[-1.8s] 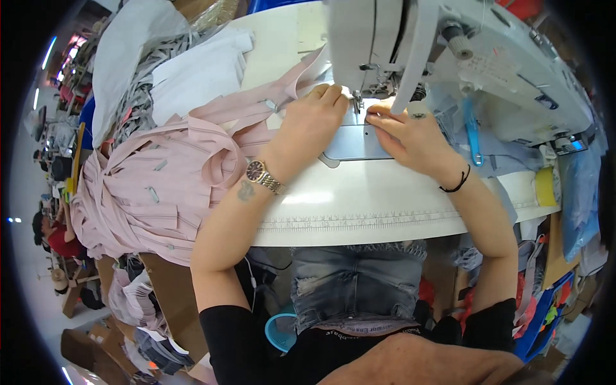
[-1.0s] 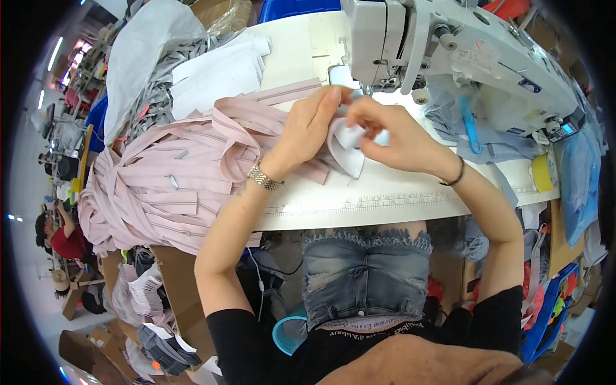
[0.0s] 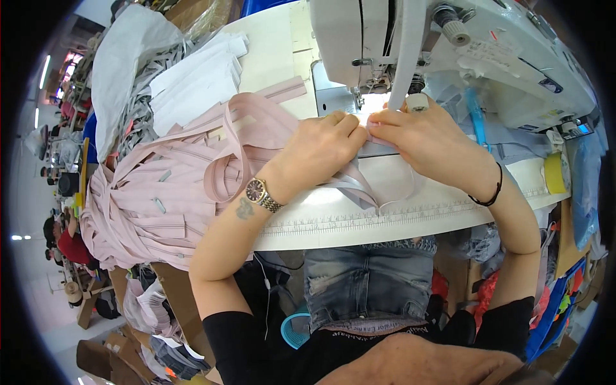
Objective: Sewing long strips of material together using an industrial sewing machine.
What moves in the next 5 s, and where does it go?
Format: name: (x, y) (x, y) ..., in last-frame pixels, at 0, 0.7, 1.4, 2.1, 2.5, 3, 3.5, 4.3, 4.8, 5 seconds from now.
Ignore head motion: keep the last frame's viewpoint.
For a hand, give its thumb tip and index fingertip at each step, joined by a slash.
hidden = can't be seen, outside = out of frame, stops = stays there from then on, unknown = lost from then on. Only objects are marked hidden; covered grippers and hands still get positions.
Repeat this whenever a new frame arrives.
pink zipper loop with grey fabric panel: (358, 173) (357, 160) (354, 146) (362, 130) (362, 117) (354, 109) (325, 92) (312, 76) (281, 79) (267, 96)
left hand: (348, 146)/(354, 135) (340, 138)/(353, 118) (336, 118)/(348, 104) (345, 137)/(351, 120) (348, 145)/(360, 129) (344, 139)/(355, 120) (345, 128)/(354, 111) (311, 104)/(303, 94) (264, 80)/(262, 79) (206, 53)/(206, 52)
right hand: (393, 140)/(382, 132) (388, 127)/(369, 117) (388, 114)/(379, 102) (389, 140)/(384, 129) (391, 131)/(379, 122) (388, 121)/(373, 116) (391, 118)/(373, 110) (388, 135)/(373, 121) (304, 117)/(295, 105) (335, 133)/(329, 128)

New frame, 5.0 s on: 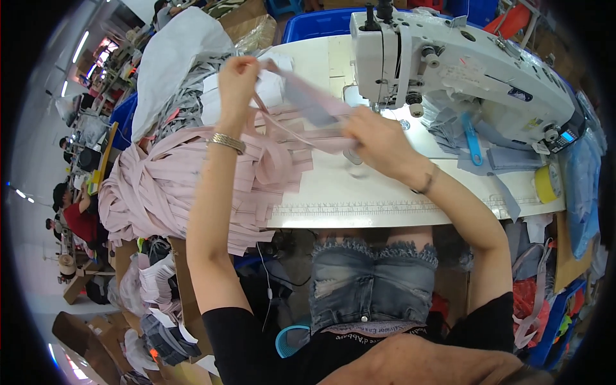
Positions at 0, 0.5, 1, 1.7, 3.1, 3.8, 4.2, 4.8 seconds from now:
pink zipper loop with grey fabric panel: (308, 106) (372, 197) (369, 194) (370, 185) (374, 175) (368, 165) stops
left hand: (262, 64)/(261, 64) (367, 125)/(364, 125) (363, 123)/(359, 123) (365, 136)/(361, 120) (362, 125)/(365, 114) (360, 131)/(372, 122) (356, 130)/(367, 123) (362, 129)/(372, 121)
right hand: (358, 140)/(355, 134) (416, 298)/(410, 287) (391, 215)/(379, 201) (388, 176)/(375, 164) (388, 175)/(380, 163) (387, 171)/(381, 161) (436, 155)/(437, 150) (460, 122)/(456, 110)

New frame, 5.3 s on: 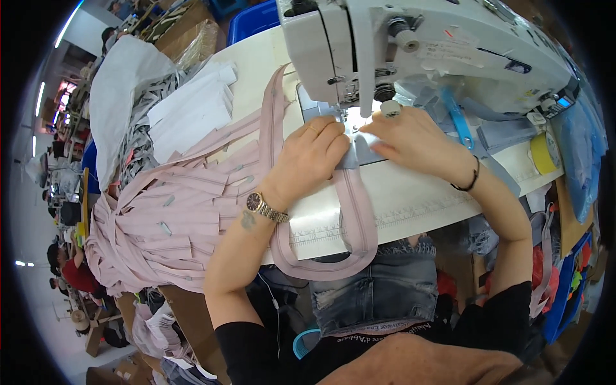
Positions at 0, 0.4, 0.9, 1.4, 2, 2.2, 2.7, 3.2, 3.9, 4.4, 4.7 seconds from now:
pink zipper loop with grey fabric panel: (347, 178) (347, 179) (348, 183) (347, 172) (348, 171) (346, 170) (327, 154) (366, 170) (371, 193) (359, 183) (355, 184)
left hand: (340, 152)/(347, 139) (333, 152)/(341, 135) (340, 151)/(342, 138) (339, 139)/(339, 121) (330, 126)/(331, 114) (329, 122)/(327, 113) (350, 223)/(345, 206) (319, 191)/(342, 166) (333, 159)/(335, 139) (334, 144)/(338, 122) (330, 139)/(333, 118)
right hand: (374, 150)/(359, 132) (368, 173)/(361, 164) (369, 185)/(358, 176) (366, 170)/(356, 160) (365, 154)/(355, 144) (364, 152)/(352, 142) (328, 154)/(320, 137) (491, 187)/(485, 168) (375, 174)/(369, 166) (370, 162)/(368, 155) (372, 165)/(360, 155)

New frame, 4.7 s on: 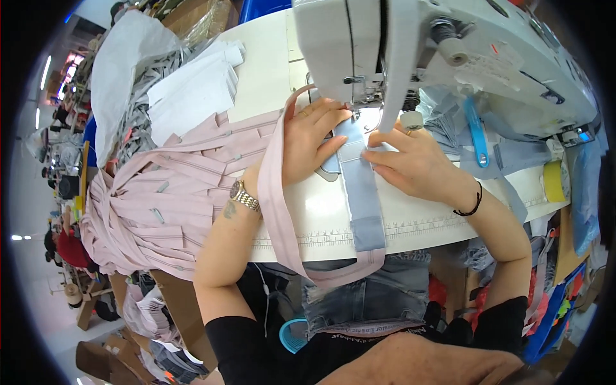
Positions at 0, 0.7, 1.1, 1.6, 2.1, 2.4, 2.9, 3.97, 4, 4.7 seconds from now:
pink zipper loop with grey fabric panel: (360, 188) (357, 185) (355, 177) (349, 180) (345, 175) (350, 172) (340, 164) (298, 126) (299, 120) hidden
left hand: (338, 136)/(343, 114) (342, 140)/(349, 122) (341, 138)/(348, 123) (340, 142)/(352, 124) (340, 137)/(341, 110) (342, 134)/(338, 114) (336, 140)/(331, 135) (281, 89)/(275, 80) (291, 98)/(284, 87) (288, 153)/(290, 124)
right hand: (380, 169)/(369, 157) (382, 176)/(368, 158) (379, 193)/(366, 182) (374, 183)/(358, 161) (372, 178)/(357, 151) (378, 178)/(362, 153) (379, 174)/(353, 144) (371, 176)/(359, 156) (369, 175)/(357, 157) (373, 180)/(368, 170)

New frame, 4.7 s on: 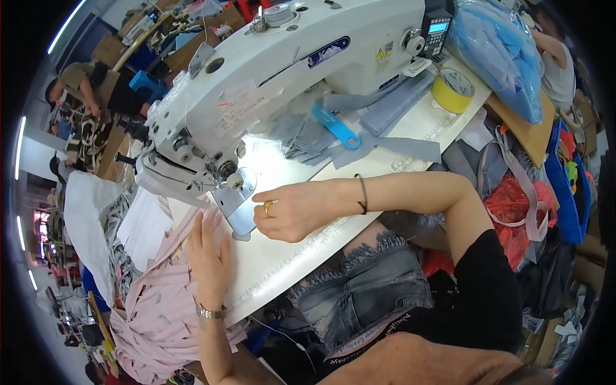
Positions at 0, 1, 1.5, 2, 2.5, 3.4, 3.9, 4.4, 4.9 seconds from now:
grey fabric strip: (404, 147) (385, 158) (342, 214) (249, 219) (222, 233) stops
left hand: (221, 235)/(209, 216) (346, 229)/(337, 195) (334, 241)/(315, 201) (271, 207)/(270, 192) (303, 149)/(304, 147) (304, 151)/(304, 146) (306, 151)/(304, 148) (310, 110)/(302, 113) (302, 123)/(294, 123)
right hand: (280, 220)/(271, 216) (421, 186)/(413, 175) (389, 206)/(379, 201) (294, 223)/(280, 206) (301, 230)/(288, 216) (298, 227)/(283, 216) (296, 228)/(280, 217) (291, 226)/(277, 217) (285, 227)/(272, 216)

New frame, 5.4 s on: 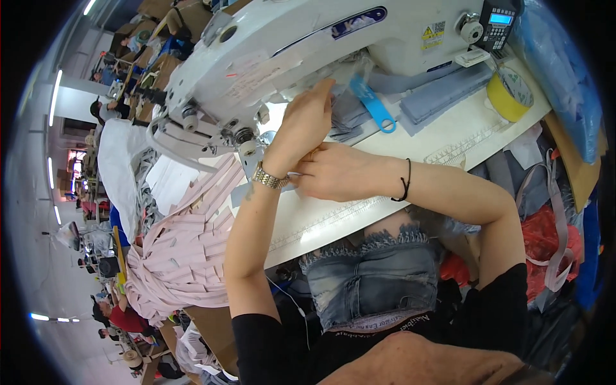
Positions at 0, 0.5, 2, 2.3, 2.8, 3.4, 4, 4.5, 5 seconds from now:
clear plastic scrap: (358, 65) (347, 72) (392, 62) (405, 54) (478, 29) hidden hidden hidden hidden
left hand: (326, 98)/(332, 86) (333, 105)/(342, 84) (344, 106)/(351, 85) (346, 106)/(352, 87) (344, 105)/(351, 87) (346, 106)/(350, 92) (342, 104)/(350, 87) (328, 144)/(337, 131) (342, 118)/(346, 111)
right hand: (311, 186)/(296, 176) (366, 96)/(356, 87) (402, 49)/(405, 45) (424, 41)/(423, 39) (498, 31)/(491, 25) unknown

